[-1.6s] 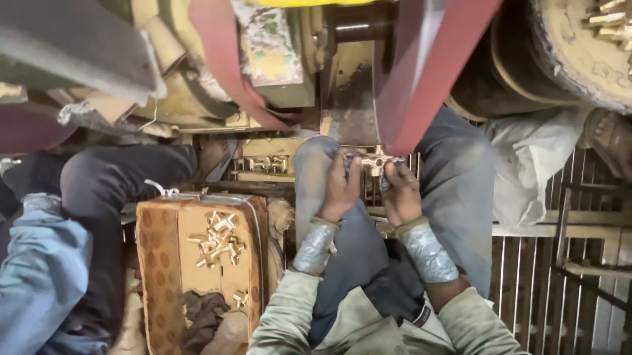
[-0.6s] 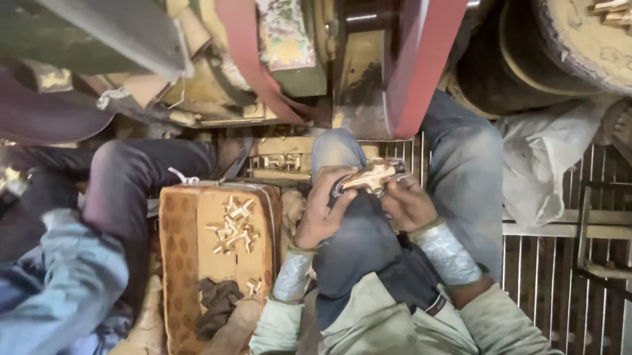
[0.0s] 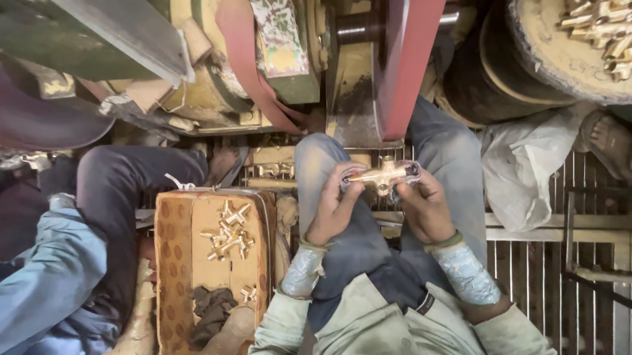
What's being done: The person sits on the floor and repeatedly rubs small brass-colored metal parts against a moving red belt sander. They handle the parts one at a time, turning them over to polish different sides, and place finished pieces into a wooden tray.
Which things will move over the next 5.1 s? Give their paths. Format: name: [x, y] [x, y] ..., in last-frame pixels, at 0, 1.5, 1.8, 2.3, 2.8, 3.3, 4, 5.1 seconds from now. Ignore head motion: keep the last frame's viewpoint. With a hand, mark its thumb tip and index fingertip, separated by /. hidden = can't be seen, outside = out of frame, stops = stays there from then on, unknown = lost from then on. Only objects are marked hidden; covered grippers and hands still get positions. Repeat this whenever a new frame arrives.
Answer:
brass cross-shaped fitting: [383, 176] [387, 182] [385, 173] [384, 156] [376, 145] [373, 187] [378, 195] [405, 157]
small blue-grey knitted rag: [350, 178] [367, 177] [363, 172] [358, 151] [355, 143] [347, 183] [362, 187] [382, 160]
small striped knitted rag: [408, 176] [410, 193] [410, 185] [402, 166] [399, 156] [400, 204] [398, 211] [425, 161]
left hand: [359, 183]/[361, 167] [369, 164]/[378, 174] [366, 164]/[374, 167] [369, 146]/[370, 148] [361, 139]/[361, 150] [352, 175]/[361, 177] [362, 168]/[375, 172] [394, 164]/[392, 156]
right hand: [398, 188]/[396, 167] [396, 198]/[412, 183] [397, 186]/[407, 173] [400, 159]/[400, 152] [394, 154]/[395, 151] [388, 213]/[394, 195] [398, 201]/[383, 202] [416, 164]/[409, 153]

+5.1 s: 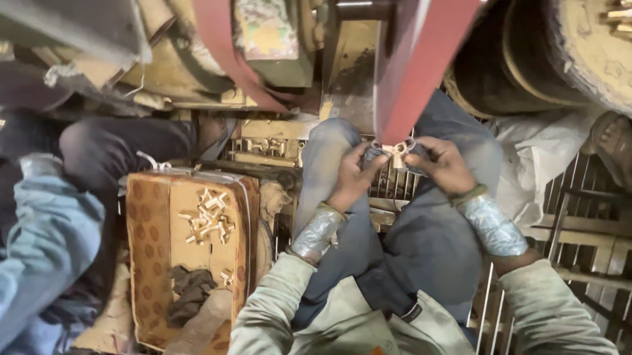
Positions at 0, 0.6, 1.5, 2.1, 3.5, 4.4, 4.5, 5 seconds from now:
brass cross-shaped fitting: [397, 151] [406, 159] [395, 145] [398, 166] [349, 180] [365, 171] stops
small blue-grey knitted rag: [372, 154] [376, 163] [370, 152] [369, 165] [315, 173] [340, 195] [340, 193] [336, 189]
small striped knitted rag: [418, 156] [428, 161] [420, 147] [420, 175] [381, 201] [381, 187] [384, 188] [386, 195]
left hand: [385, 158]/[383, 148] [388, 161]/[384, 153] [382, 157]/[381, 143] [381, 167]/[380, 156] [320, 170]/[330, 166] [356, 188]/[342, 171] [355, 192]/[344, 175] [348, 178]/[338, 177]
right hand: [408, 159]/[401, 146] [426, 151]/[417, 157] [405, 154]/[409, 137] [409, 164]/[403, 155] [376, 225]/[380, 192] [381, 184]/[371, 171] [383, 185]/[375, 171] [390, 195]/[377, 188]

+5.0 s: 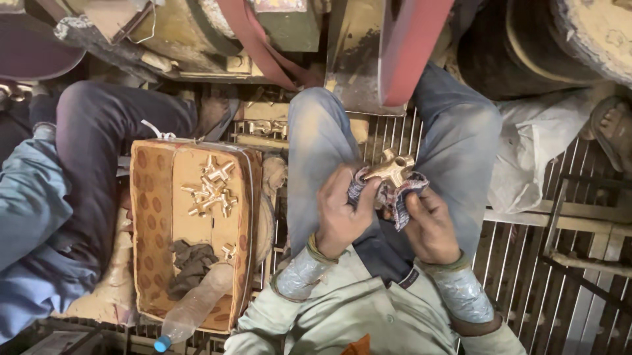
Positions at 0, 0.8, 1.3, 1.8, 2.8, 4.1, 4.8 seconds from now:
brass cross-shaped fitting: [391, 170] [393, 170] [393, 172] [404, 176] [397, 140] [411, 122] [396, 135]
small blue-grey knitted rag: [361, 187] [362, 185] [352, 177] [372, 195] [373, 142] [379, 130] [372, 136]
small striped knitted rag: [407, 194] [407, 195] [414, 199] [413, 193] [421, 140] [439, 122] [413, 133]
left hand: [375, 177]/[364, 175] [380, 176]/[364, 182] [368, 166]/[360, 171] [387, 192]/[381, 176] [382, 143]/[384, 136] [390, 135]/[390, 126] [385, 137]/[382, 128]
right hand: [412, 196]/[397, 187] [419, 191]/[396, 192] [396, 220]/[403, 191] [413, 192]/[402, 178] [410, 149]/[408, 127] [427, 130]/[426, 107] [404, 124]/[396, 131]

